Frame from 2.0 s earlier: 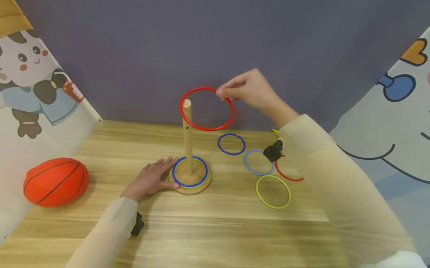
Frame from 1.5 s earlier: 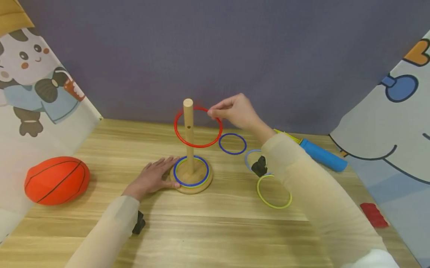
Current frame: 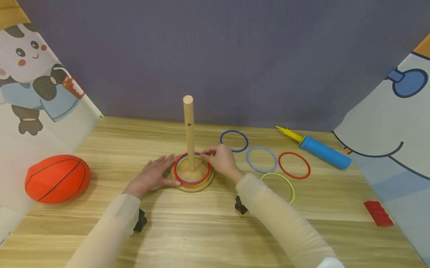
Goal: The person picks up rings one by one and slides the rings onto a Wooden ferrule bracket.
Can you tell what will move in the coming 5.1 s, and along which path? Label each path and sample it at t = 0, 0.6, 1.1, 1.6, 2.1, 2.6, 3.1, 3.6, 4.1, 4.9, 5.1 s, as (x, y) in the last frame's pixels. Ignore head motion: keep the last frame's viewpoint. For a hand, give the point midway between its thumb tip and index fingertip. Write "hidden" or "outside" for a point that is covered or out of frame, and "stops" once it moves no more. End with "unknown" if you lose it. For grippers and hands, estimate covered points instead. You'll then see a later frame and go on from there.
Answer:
yellow plastic ring: (277, 189) (277, 189) (277, 189) (277, 189) (277, 189) (277, 189) (277, 190) (279, 190) (281, 184) (273, 130) (259, 119)
right hand: (202, 156) (206, 153) (230, 156) (265, 163) (287, 174) (290, 182) (289, 182) (289, 179) (292, 170) (290, 116) (276, 104)

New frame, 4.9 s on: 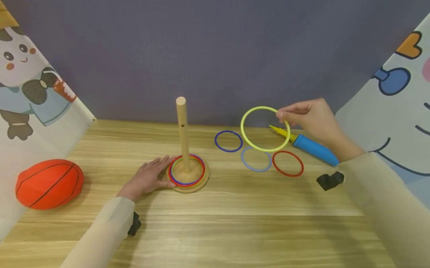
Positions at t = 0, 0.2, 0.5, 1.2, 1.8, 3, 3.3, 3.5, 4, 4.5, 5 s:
yellow plastic ring: (265, 129) (251, 119) (219, 108) (185, 121) (185, 154) (186, 169) stops
right hand: (281, 115) (267, 104) (237, 93) (202, 110) (198, 144) (198, 158) (199, 158) (199, 158) (220, 152) (256, 150) (288, 148)

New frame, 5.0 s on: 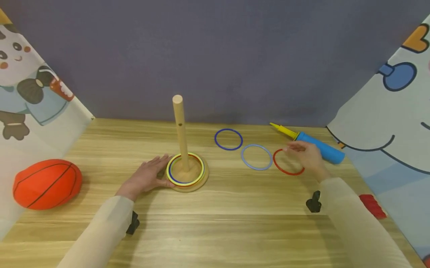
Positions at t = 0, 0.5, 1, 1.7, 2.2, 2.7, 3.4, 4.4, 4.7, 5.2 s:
red plastic ring: (289, 162) (289, 161) (289, 162) (292, 162) (297, 157) (289, 142) (256, 107) (183, 114) (181, 136) (183, 159)
right hand: (289, 146) (301, 153) (300, 155) (305, 153) (311, 146) (303, 130) (272, 92) (196, 100) (193, 121) (194, 145)

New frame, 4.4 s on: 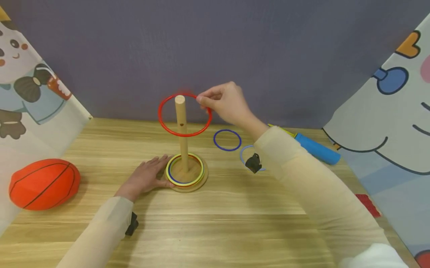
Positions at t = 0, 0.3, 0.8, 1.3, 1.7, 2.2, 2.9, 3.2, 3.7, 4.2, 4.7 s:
red plastic ring: (185, 115) (183, 136) (184, 159) (186, 167) stops
right hand: (198, 100) (194, 121) (194, 145) (195, 152) (195, 153) (194, 153) (228, 150) (249, 149) (264, 151) (266, 151) (268, 151)

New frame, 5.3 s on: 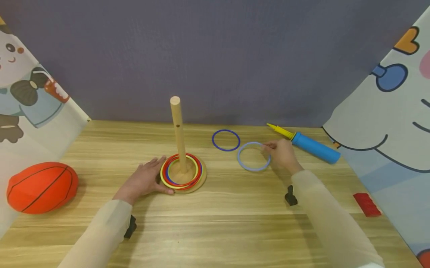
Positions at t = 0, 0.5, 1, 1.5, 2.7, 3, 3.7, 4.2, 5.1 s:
light blue plastic ring: (254, 156) (253, 144) (240, 123) (209, 103) (181, 155) (181, 165) (182, 171) stops
right hand: (266, 146) (266, 132) (254, 109) (224, 85) (193, 141) (192, 151) (193, 157) (210, 148) (239, 138)

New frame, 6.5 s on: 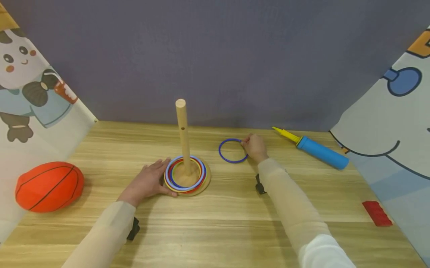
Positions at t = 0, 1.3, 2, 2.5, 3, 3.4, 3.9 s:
dark blue plastic ring: (233, 150) (238, 137) (231, 114) (208, 98) (190, 114) (186, 143) (185, 163)
right hand: (245, 143) (250, 126) (243, 99) (223, 81) (203, 98) (199, 128) (197, 149)

